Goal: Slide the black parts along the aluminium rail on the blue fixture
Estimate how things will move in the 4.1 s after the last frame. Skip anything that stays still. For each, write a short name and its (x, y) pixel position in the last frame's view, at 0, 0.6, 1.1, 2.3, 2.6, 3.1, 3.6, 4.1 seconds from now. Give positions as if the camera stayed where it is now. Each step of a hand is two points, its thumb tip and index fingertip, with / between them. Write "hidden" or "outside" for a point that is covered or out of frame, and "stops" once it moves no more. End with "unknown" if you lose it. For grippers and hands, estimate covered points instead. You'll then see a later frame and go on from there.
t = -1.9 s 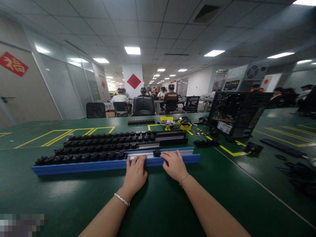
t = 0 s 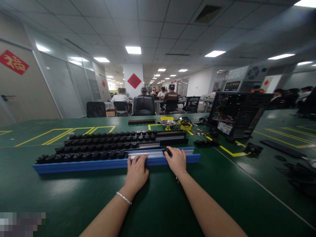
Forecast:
small round black part: (168, 152) (171, 152) (172, 152) (177, 151) (178, 151) (180, 151) (183, 150) (186, 150)
right hand: (166, 152)/(166, 148) (169, 152)/(169, 148) (171, 151)/(171, 147) (176, 151)/(178, 145) (176, 151)/(179, 145) (179, 151)/(181, 146) (181, 150)/(183, 146) (185, 151)/(186, 146)

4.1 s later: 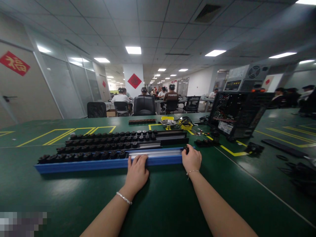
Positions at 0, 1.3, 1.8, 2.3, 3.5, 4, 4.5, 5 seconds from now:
small round black part: (187, 150) (196, 148) (197, 147) (225, 149) stops
left hand: (144, 169)/(149, 157) (144, 168)/(149, 157) (145, 168)/(149, 157) (145, 168)/(149, 157) (134, 158)/(129, 151) (134, 158)/(128, 154) (136, 159)/(129, 154) (138, 159)/(132, 154)
right hand: (185, 150)/(187, 146) (196, 149)/(197, 145) (198, 150)/(198, 145) (224, 148)/(229, 146) (189, 146)/(189, 140) (174, 153)/(173, 148) stops

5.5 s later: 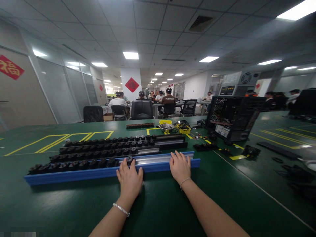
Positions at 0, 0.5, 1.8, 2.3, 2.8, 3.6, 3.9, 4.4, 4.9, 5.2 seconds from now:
small round black part: (130, 160) (131, 159) (135, 160) (137, 160) (138, 160) (140, 159) (141, 159) (142, 160) (144, 159) (145, 159)
left hand: (138, 167)/(133, 161) (139, 168)/(135, 161) (140, 169)/(139, 161) (139, 168)/(135, 161) (139, 168)/(135, 160) (140, 168)/(137, 160) (140, 169)/(138, 160) (142, 169)/(139, 160) (142, 169)/(141, 160) (143, 169)/(142, 160)

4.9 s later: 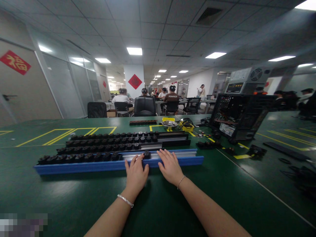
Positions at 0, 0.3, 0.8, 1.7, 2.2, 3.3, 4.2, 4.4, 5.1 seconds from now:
small round black part: (147, 155) (148, 155) (150, 155) (153, 154) (155, 154) (159, 153) (166, 153) (169, 153) (176, 153)
left hand: (145, 164)/(144, 155) (146, 164)/(145, 156) (143, 167)/(146, 156) (146, 170)/(148, 157) stops
right hand: (160, 163)/(157, 152) (158, 158)/(158, 149) (152, 156)/(153, 153) (154, 155)/(155, 150) (154, 155)/(155, 151) (159, 155)/(160, 150) (166, 154)/(166, 151) (168, 154)/(169, 151) (176, 154)/(176, 151)

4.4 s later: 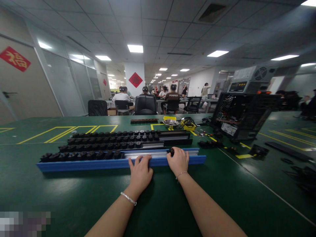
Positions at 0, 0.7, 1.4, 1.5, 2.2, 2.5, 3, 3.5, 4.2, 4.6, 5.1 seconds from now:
small round black part: (171, 152) (178, 152) (181, 152) (181, 152) (183, 151) (183, 151) (185, 151) (186, 151) (187, 151) stops
right hand: (171, 153)/(171, 150) (178, 153)/(178, 150) (180, 153)/(180, 150) (180, 153)/(180, 150) (182, 153)/(182, 150) (182, 153)/(183, 150) (184, 153)/(184, 149) (185, 153)/(186, 148) (186, 153)/(186, 148) stops

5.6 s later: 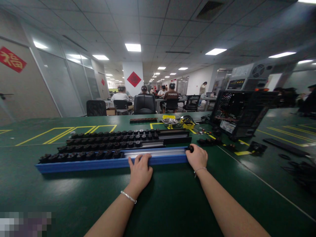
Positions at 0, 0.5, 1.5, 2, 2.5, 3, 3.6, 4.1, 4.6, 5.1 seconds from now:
small round black part: (191, 149) (193, 148) (202, 148) (225, 151) (226, 147) (225, 148) stops
left hand: (148, 167)/(151, 157) (148, 167)/(151, 157) (148, 167)/(152, 156) (148, 167)/(151, 157) (148, 167)/(151, 157) (147, 167)/(151, 157) (127, 156)/(120, 152) (129, 157)/(124, 153) (130, 157)/(126, 154) (126, 161)/(123, 154)
right hand: (190, 151)/(190, 146) (192, 150)/(193, 145) (200, 149)/(201, 145) (221, 152)/(225, 149) (225, 148)/(227, 146) (218, 145)/(220, 140) (182, 149)/(179, 146) stops

